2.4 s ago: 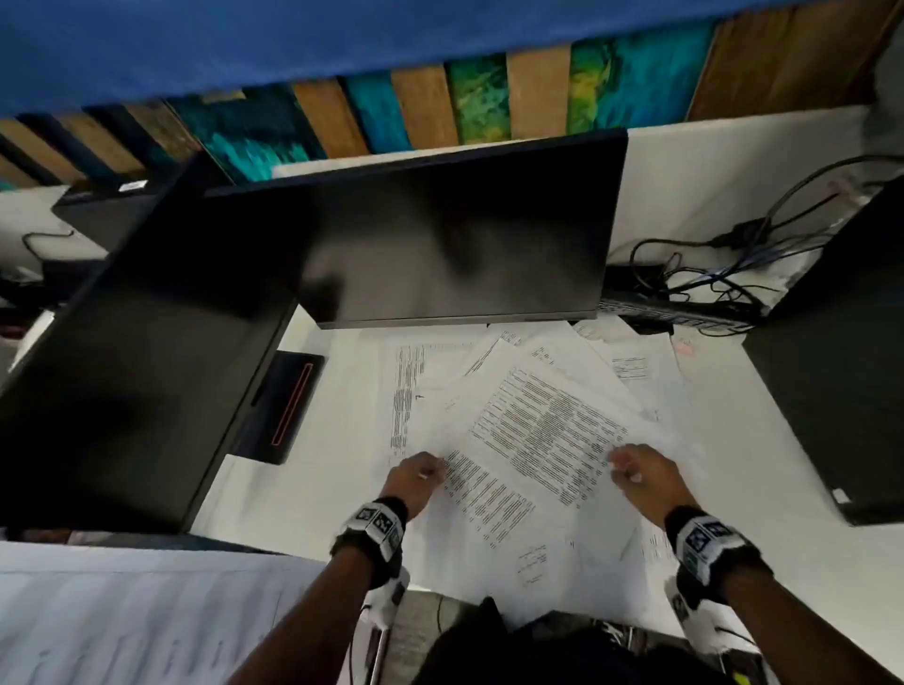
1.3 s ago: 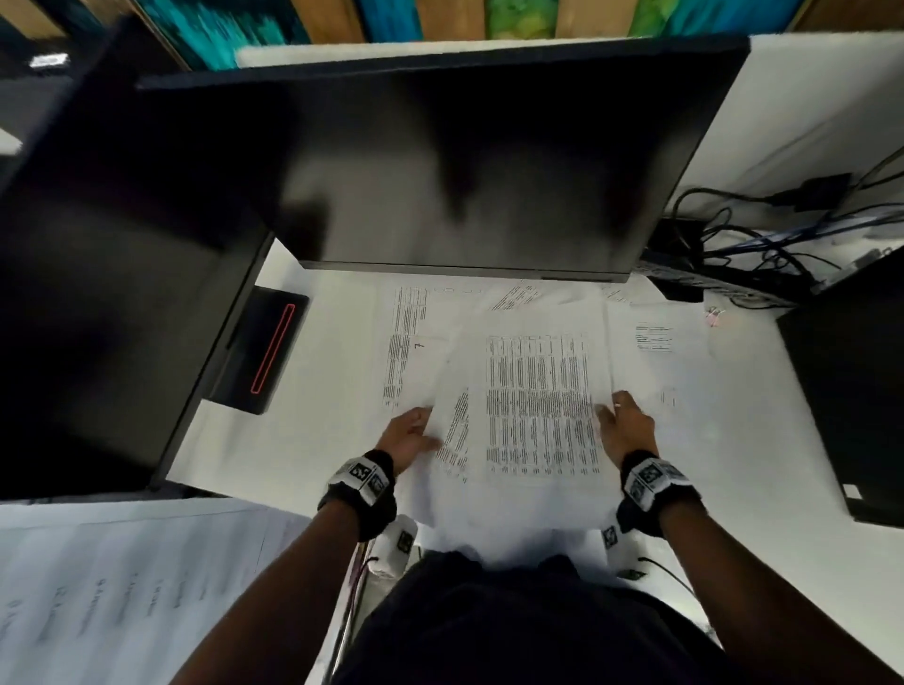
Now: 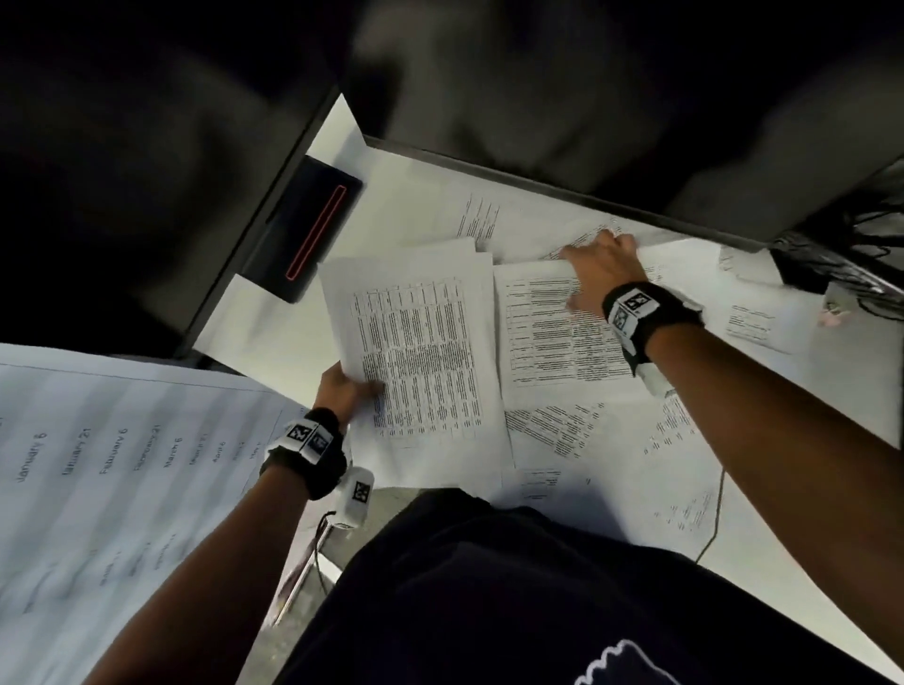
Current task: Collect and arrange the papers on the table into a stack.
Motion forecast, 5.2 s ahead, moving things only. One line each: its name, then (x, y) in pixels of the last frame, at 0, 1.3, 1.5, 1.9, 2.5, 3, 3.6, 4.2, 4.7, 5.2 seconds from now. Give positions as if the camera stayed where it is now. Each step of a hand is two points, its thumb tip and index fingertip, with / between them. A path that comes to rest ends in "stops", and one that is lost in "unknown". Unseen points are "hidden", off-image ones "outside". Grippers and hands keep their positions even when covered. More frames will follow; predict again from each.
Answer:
stack of printed papers: (417, 364) (439, 368) (412, 376) (485, 409) (430, 386) (401, 389) (408, 382) (384, 384) (432, 389) (448, 376)
bunch of printed sheets: (565, 332) (556, 328) (519, 319) hidden hidden hidden hidden hidden hidden hidden
printed sheet: hidden hidden hidden (642, 390) (614, 397) (576, 367) (538, 338) (474, 343) hidden hidden
bunch of printed sheets: hidden hidden hidden hidden hidden hidden hidden hidden (550, 356) (581, 391)
left hand: (380, 389)/(372, 377) (398, 387)/(402, 358) (411, 389)/(412, 372) (456, 370)/(441, 377) (388, 383)/(372, 380) (356, 389)/(341, 388) (369, 372)/(359, 372) (378, 340)/(396, 351) (397, 401)/(385, 395) (414, 399)/(399, 389)
right hand: (566, 307)/(565, 261) (593, 308)/(597, 271) (588, 295)/(599, 263) (541, 397)/(557, 363) (656, 405)/(698, 372) (611, 308)/(589, 296) (567, 273)/(551, 268) (540, 323)/(559, 276) (581, 371)/(610, 343) (627, 420)/(651, 421)

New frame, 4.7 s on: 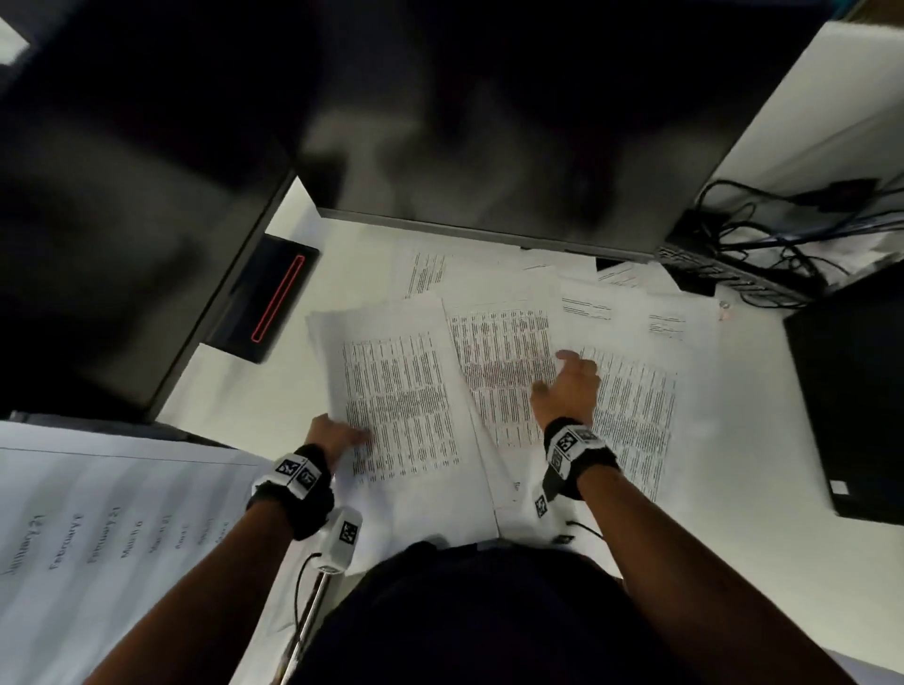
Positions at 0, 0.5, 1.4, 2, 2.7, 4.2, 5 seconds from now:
stack of printed papers: (403, 424) (416, 409) (430, 408) (430, 411) (377, 406) (389, 405) (392, 395)
bunch of printed sheets: (506, 374) (538, 403) (575, 428) (554, 424) (569, 398) (534, 359) (530, 247)
left hand: (371, 439)/(358, 437) (386, 435)/(371, 429) (396, 425)/(379, 417) (395, 424)/(384, 419) (339, 438)/(327, 428) (356, 427)/(349, 425) (384, 414)/(375, 409)
right hand: (534, 384)/(554, 355) (582, 421)/(603, 420) (610, 459)/(652, 442) (583, 444)/(629, 417) (604, 376)/(607, 355) (548, 324)/(554, 304) (575, 261)/(592, 234)

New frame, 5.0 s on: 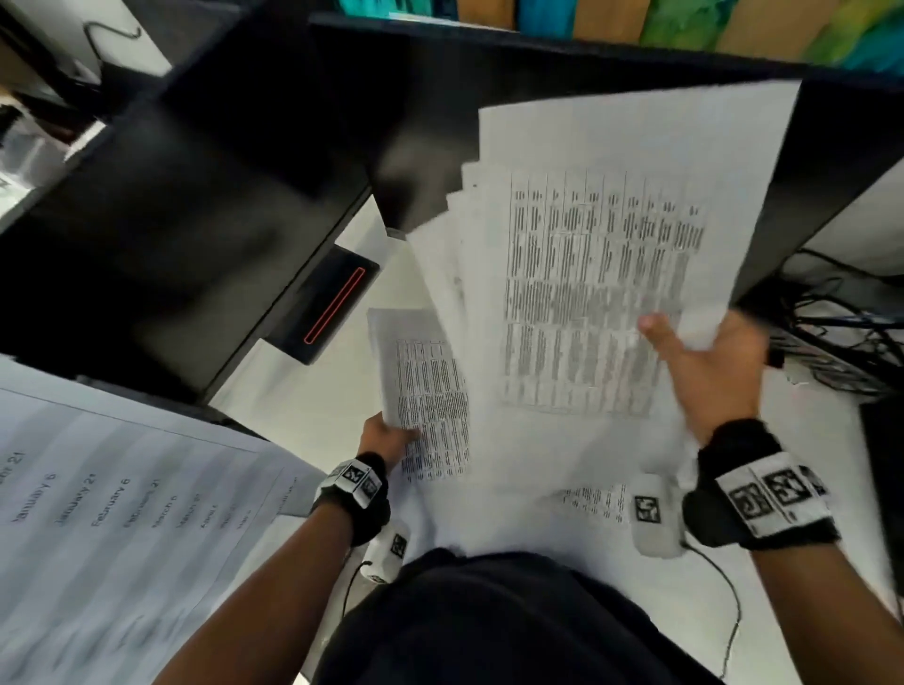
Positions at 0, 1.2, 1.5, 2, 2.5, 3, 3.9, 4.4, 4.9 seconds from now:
stack of printed papers: (428, 417) (462, 408) (465, 404) (469, 407) (469, 405) (403, 427) (390, 441) (379, 443) (473, 443)
bunch of printed sheets: hidden (632, 446) (611, 444) (626, 427) (633, 442) (655, 430) (489, 394) (495, 319) hidden
left hand: (417, 435)/(409, 427) (428, 407)/(408, 400) (433, 406)/(412, 397) (435, 405)/(416, 399) (434, 403)/(413, 397) (360, 425)/(349, 413) (371, 438)/(371, 428) (376, 439)/(365, 441) (400, 404)/(410, 429)
right hand: (639, 318)/(660, 293) (695, 435)/(742, 425) (653, 445)/(688, 422) (653, 382)/(655, 362) (661, 412)/(680, 378) (679, 417)/(694, 383) (519, 376)/(532, 373) (546, 316)/(587, 257) (541, 436)/(558, 393)

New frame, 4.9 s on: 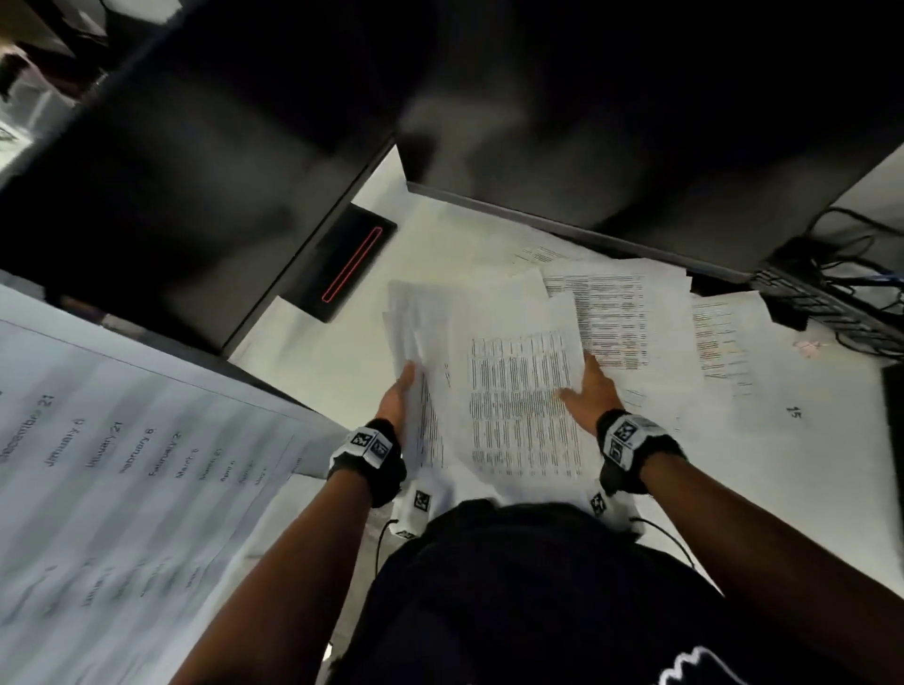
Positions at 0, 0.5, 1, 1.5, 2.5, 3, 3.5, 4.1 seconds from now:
stack of printed papers: (494, 398) (483, 402) (468, 400) (474, 393) (412, 407) (359, 408) (372, 376) (415, 397)
bunch of printed sheets: (614, 325) (596, 318) (567, 321) (593, 336) (567, 414) (530, 442) (556, 395) (602, 401)
left hand: (423, 359)/(430, 386) (441, 400)/(435, 404) (421, 407)/(419, 416) (429, 395)/(423, 404) (378, 418)/(358, 419) (317, 410)/(304, 421) (332, 383)/(323, 397) (375, 392)/(355, 396)
right hand: (563, 392)/(579, 351) (595, 335)/(579, 297) (572, 308)/(563, 258) (629, 303)/(604, 280) (601, 382)/(600, 368) (555, 420)/(564, 390) (594, 362)/(599, 348) (653, 366)/(651, 347)

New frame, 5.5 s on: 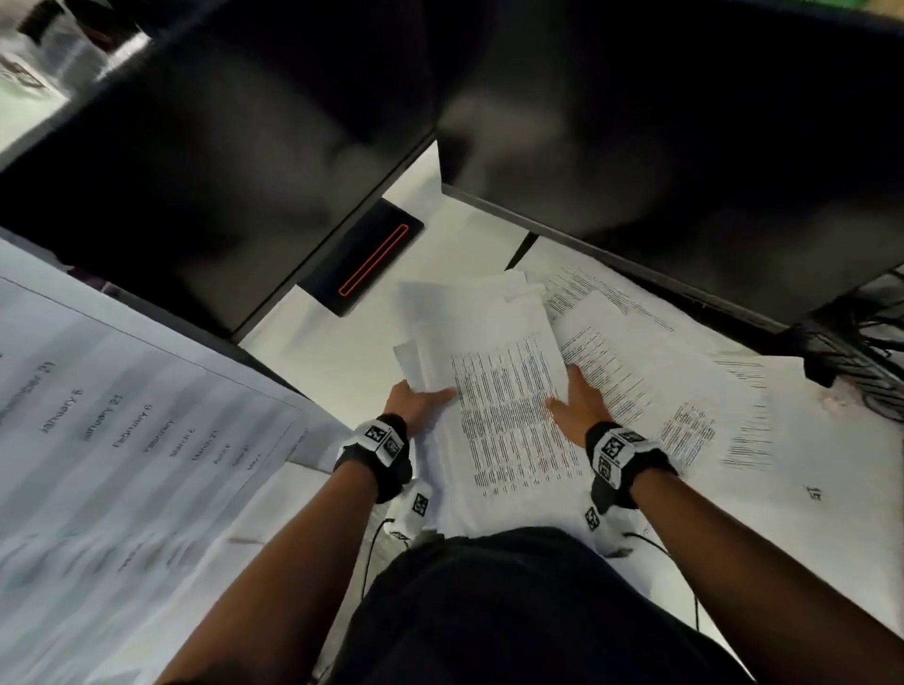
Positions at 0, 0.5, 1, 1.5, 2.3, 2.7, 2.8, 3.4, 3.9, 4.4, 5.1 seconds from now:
stack of printed papers: (492, 410) (438, 392) (423, 381) (476, 402) (442, 414) (440, 412) (444, 411) (445, 414) (461, 412) (465, 405) (430, 376)
bunch of printed sheets: (636, 388) (589, 428) (604, 418) (670, 457) (624, 479) (635, 464) (659, 447) (671, 450) (614, 373) (601, 394) (546, 370)
left hand: (460, 387)/(445, 392) (385, 386)/(372, 384) (376, 374)/(362, 375) (419, 387)/(410, 386) (386, 405)/(365, 405) (386, 401)/(366, 402) (389, 399)/(370, 399) (390, 408)/(370, 410) (409, 405)/(380, 403) (410, 390)/(398, 399) (439, 415)/(436, 422)
right hand: (553, 399)/(566, 366) (539, 371)/(518, 332) (596, 375)/(607, 360) (696, 420)/(717, 404) (606, 412)/(588, 407) (635, 405)/(593, 378) (659, 393)/(623, 357) (684, 403)/(682, 383) (660, 330)/(656, 321) (642, 352)/(641, 340) (600, 352)/(609, 335)

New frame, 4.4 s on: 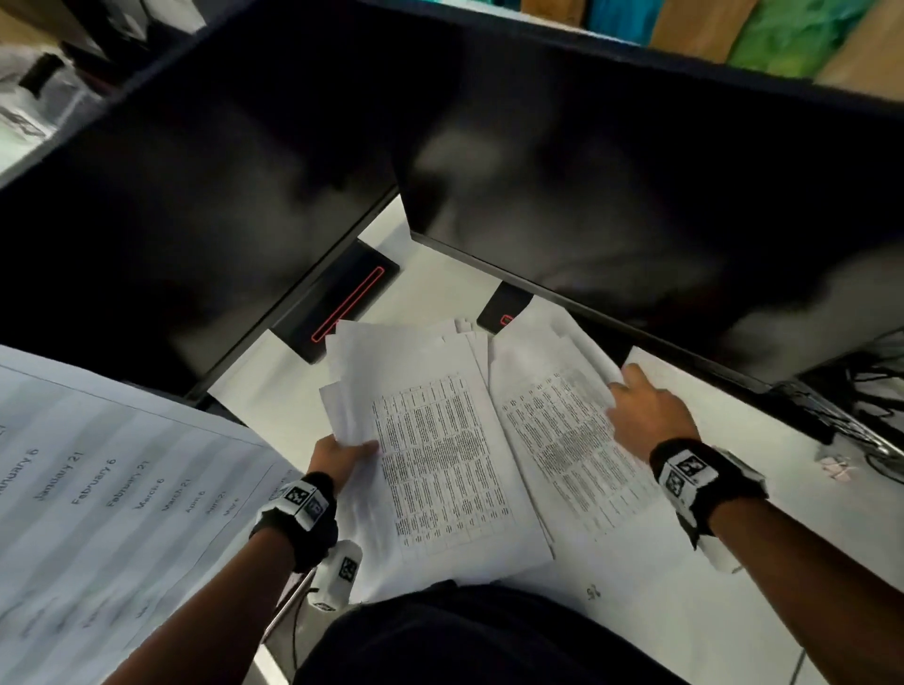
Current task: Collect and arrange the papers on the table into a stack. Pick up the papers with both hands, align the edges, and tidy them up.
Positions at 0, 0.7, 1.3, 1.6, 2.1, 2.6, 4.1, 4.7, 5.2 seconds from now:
stack of printed papers: (435, 459) (397, 430) (511, 484) (611, 405) (609, 469) (607, 433) (623, 435) (617, 420) (635, 436)
bunch of printed sheets: (576, 452) (509, 435) hidden hidden hidden hidden hidden hidden hidden
left hand: (377, 444)/(365, 453) (404, 474)/(403, 479) (476, 467)/(441, 459) (516, 428)/(496, 386) (544, 456)/(525, 417) (563, 413)/(532, 361) (541, 286)/(523, 352) (577, 329)/(562, 335) (651, 382)/(626, 374)
right hand: (618, 410)/(619, 395) (563, 419)/(575, 398) (568, 503)/(617, 486) (637, 495)/(668, 424) (649, 509)/(685, 475) (652, 451)/(699, 440) (766, 371)/(737, 407) (674, 407)/(700, 388) (676, 375)/(678, 373)

